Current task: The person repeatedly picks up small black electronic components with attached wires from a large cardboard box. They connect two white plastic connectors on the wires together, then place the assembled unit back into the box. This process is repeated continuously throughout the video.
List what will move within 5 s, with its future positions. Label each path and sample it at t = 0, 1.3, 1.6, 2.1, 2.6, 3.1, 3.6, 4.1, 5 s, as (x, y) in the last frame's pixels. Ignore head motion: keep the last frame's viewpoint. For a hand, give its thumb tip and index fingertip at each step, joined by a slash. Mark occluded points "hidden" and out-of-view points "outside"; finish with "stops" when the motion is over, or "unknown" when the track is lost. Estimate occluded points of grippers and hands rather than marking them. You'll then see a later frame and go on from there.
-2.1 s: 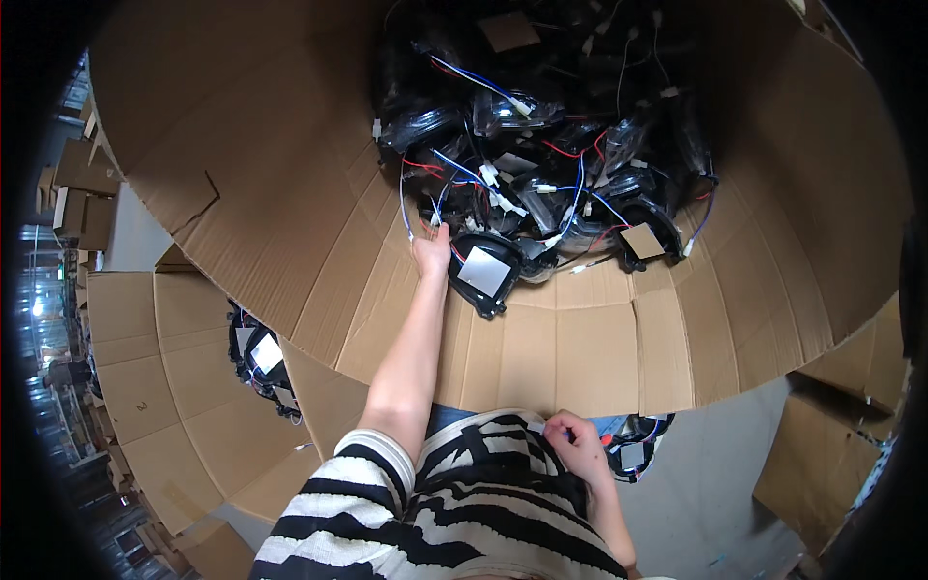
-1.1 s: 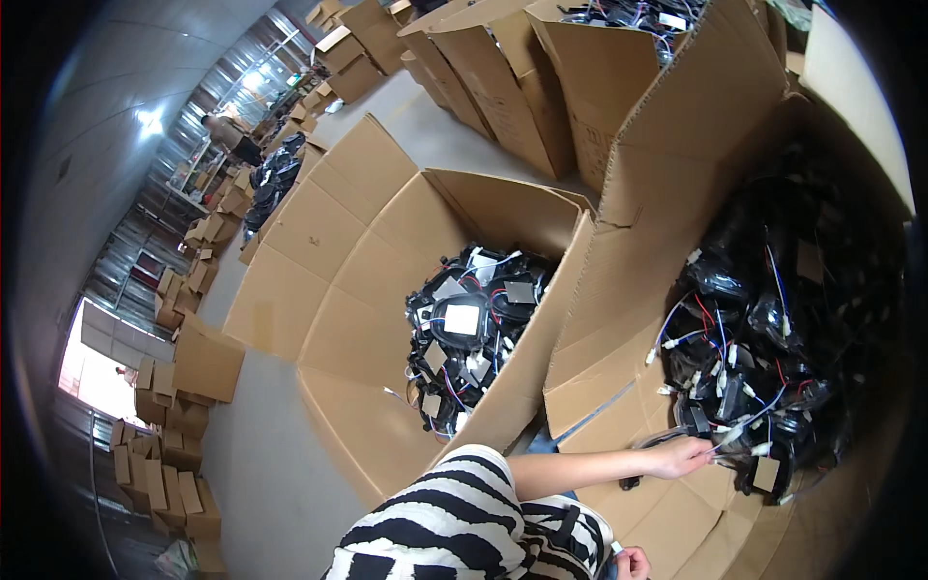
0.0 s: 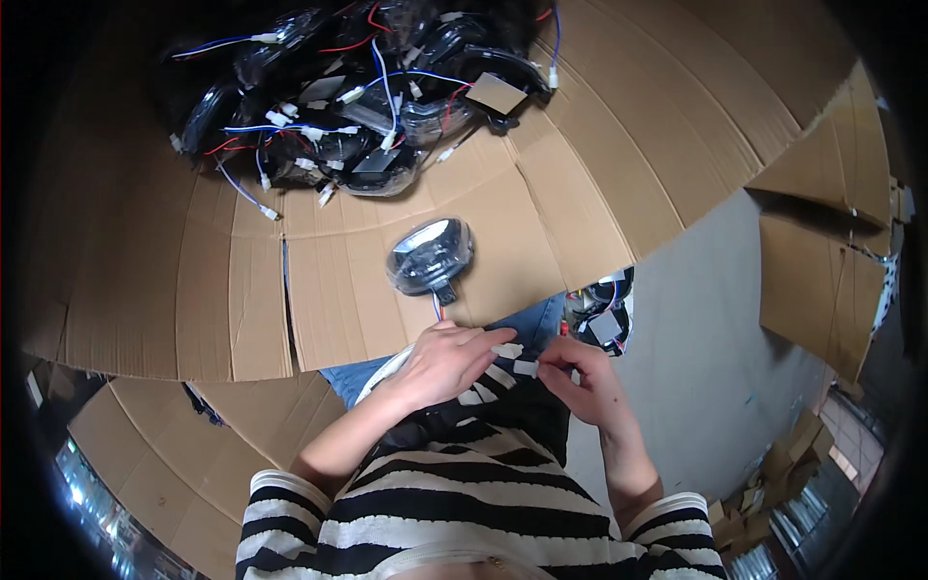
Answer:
black wired lamp with clear lens: (429, 257) (426, 269) (426, 266) (381, 288) (177, 414) (172, 386) stops
black wired lamp with clear lens: hidden hidden hidden hidden (271, 154) (271, 154) (271, 154) (274, 140) (346, 242)
white test connector with wire: (526, 368) (535, 392) (531, 390) (567, 357) (513, 360) (513, 359) (511, 358) (505, 357) (496, 363)
left hand: (491, 358)/(509, 334) (461, 372)/(470, 366) (465, 372)/(472, 365) (355, 385)/(359, 373) (145, 450)/(146, 443) (241, 197)/(216, 202) (249, 130)/(240, 171) (266, 129)/(273, 132) (310, 205)/(308, 205)
right hand: (541, 370)/(541, 369) (550, 394)/(551, 392) (549, 393)/(549, 391) (577, 363)/(575, 368) (526, 360)/(528, 363) (527, 362)/(527, 363) (523, 361)/(523, 363) (518, 358)/(518, 360) (510, 363)/(512, 365)

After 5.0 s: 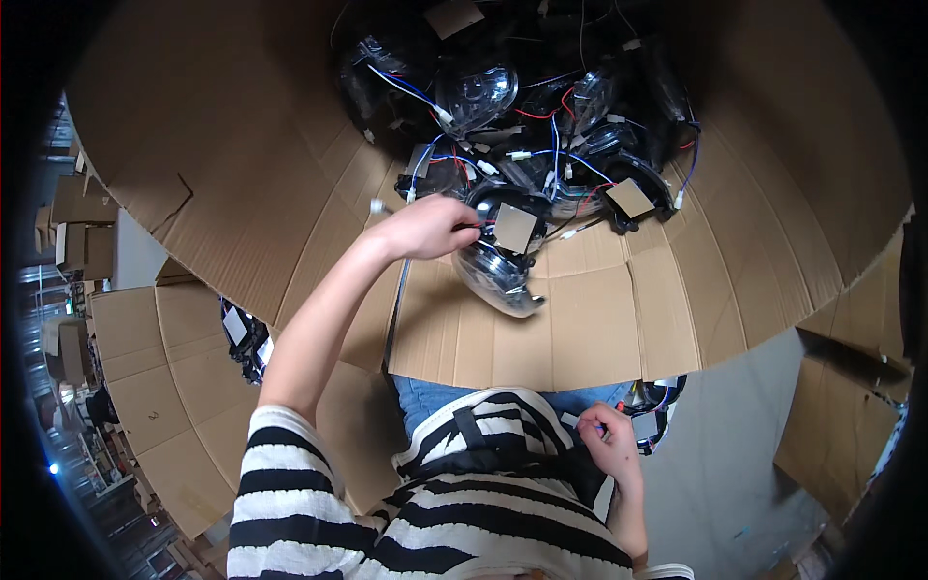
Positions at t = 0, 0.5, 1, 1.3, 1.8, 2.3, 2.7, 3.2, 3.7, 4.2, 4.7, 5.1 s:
black wired lamp with clear lens: (496, 278) (481, 200) (494, 204) (490, 203) (506, 199) (481, 243) (516, 316) (514, 323) (515, 315) (518, 316) (525, 308) (522, 326)
white test connector with wire: (570, 420) (567, 422) (570, 421) (570, 420) (567, 420) (566, 419) (565, 418) (558, 419) (565, 407) (564, 400) (621, 385) (595, 432)
left hand: (476, 235)/(469, 234) (478, 147)/(473, 139) (515, 293)/(493, 312) (473, 237)/(482, 252) (498, 165)/(499, 177) (540, 306)/(535, 277) (528, 395)/(550, 363) (519, 418)/(545, 395) (514, 403)/(530, 388) (524, 402)/(520, 395) (544, 375)/(549, 370) (520, 399)/(535, 394)
right hand: (581, 424)/(583, 426) (578, 426)/(581, 428) (579, 424)/(582, 425) (579, 423)/(581, 422) (576, 423)/(579, 421) (578, 421)/(580, 423) (575, 425)/(577, 421) (577, 424)/(582, 420) (582, 414)/(587, 410) (580, 404)/(585, 402) (628, 397)/(630, 394) (607, 434)/(611, 430)

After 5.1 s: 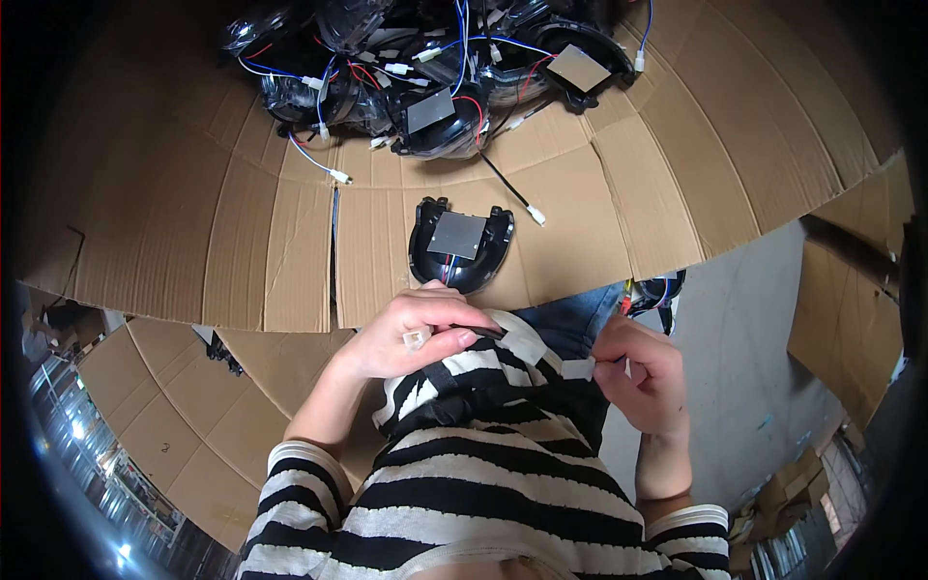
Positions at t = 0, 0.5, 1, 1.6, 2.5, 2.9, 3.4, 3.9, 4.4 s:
black wired lamp with clear lens: (458, 244) (454, 241) (454, 232) (169, 405) hidden hidden hidden hidden hidden
black wired lamp with clear lens: hidden hidden hidden hidden hidden (454, 64) (475, 208) (421, 227) (423, 245)
white test connector with wire: (577, 368) (549, 361) (547, 328) (567, 340) (567, 346) (570, 339) (566, 341) (498, 378) (448, 360)
left hand: (474, 339)/(491, 328) (470, 328)/(484, 317) (466, 319)/(476, 308) (113, 487)/(106, 469) (448, 113)/(437, 89) (466, 113)/(456, 102) (418, 219)/(433, 222) (436, 321)/(434, 297) (441, 317)/(440, 288)
right hand: (593, 367)/(598, 364) (569, 366)/(574, 369) (569, 334)/(571, 334) (589, 343)/(592, 346) (585, 350)/(587, 350) (585, 345)/(587, 344) (583, 347)/(583, 345) (517, 377)/(518, 373) (466, 360)/(472, 357)

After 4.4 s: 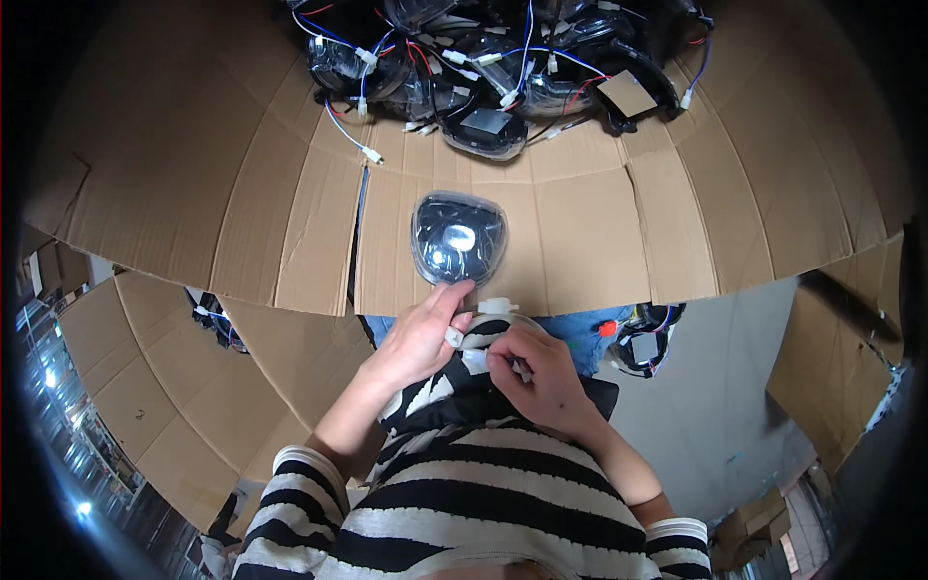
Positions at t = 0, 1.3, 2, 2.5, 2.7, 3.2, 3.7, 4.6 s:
black wired lamp with clear lens: (458, 239) (463, 229) (468, 220) (476, 212) (474, 210) (477, 211) (256, 379) hidden
white test connector with wire: (476, 360) (528, 364) (515, 371) (533, 352) (529, 361) (529, 348) (536, 362) (526, 360)
left hand: (467, 315)/(469, 286) (462, 345)/(479, 334) (466, 353)/(480, 345) (472, 340)/(486, 327) (470, 337)/(484, 325) (481, 344)/(499, 334) (104, 487)/(84, 459) (342, 140)/(346, 116)
right hand: (495, 361)/(502, 359) (546, 368)/(547, 365) (531, 377)/(533, 376) (543, 365)/(547, 362) (545, 366)/(544, 366) (548, 354)/(547, 353) (546, 373)/(548, 372) (541, 370)/(541, 368)

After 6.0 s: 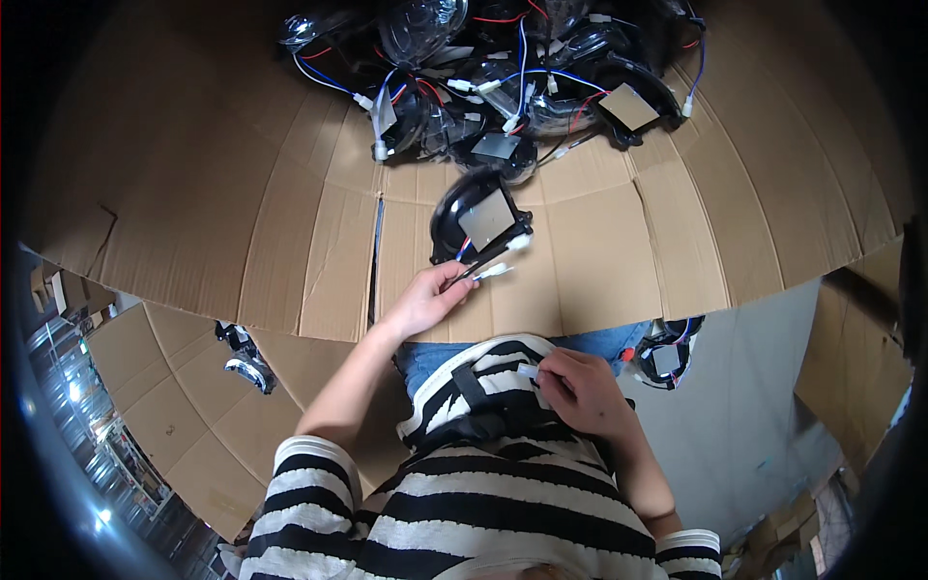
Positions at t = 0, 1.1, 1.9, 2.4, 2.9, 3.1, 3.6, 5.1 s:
black wired lamp with clear lens: (477, 220) (474, 287) (467, 275) (463, 277) (473, 283) (495, 287) (484, 280) (236, 349)
white test connector with wire: (528, 371) (519, 407) (529, 398) (572, 392) (564, 404) (568, 408) (571, 394) (577, 373)
left hand: (470, 283)/(474, 284) (463, 383)/(470, 393) (496, 395)/(491, 395) (471, 366)/(473, 364) (469, 385)/(478, 380) (474, 384)/(483, 379) (495, 384)/(503, 380) (184, 385)/(189, 382)
right hand: (543, 378)/(549, 376) (539, 411)/(544, 411) (548, 407)/(549, 408) (585, 400)/(587, 399) (578, 408)/(582, 409) (581, 410)/(585, 412) (586, 402)/(589, 401) (591, 377)/(594, 382)

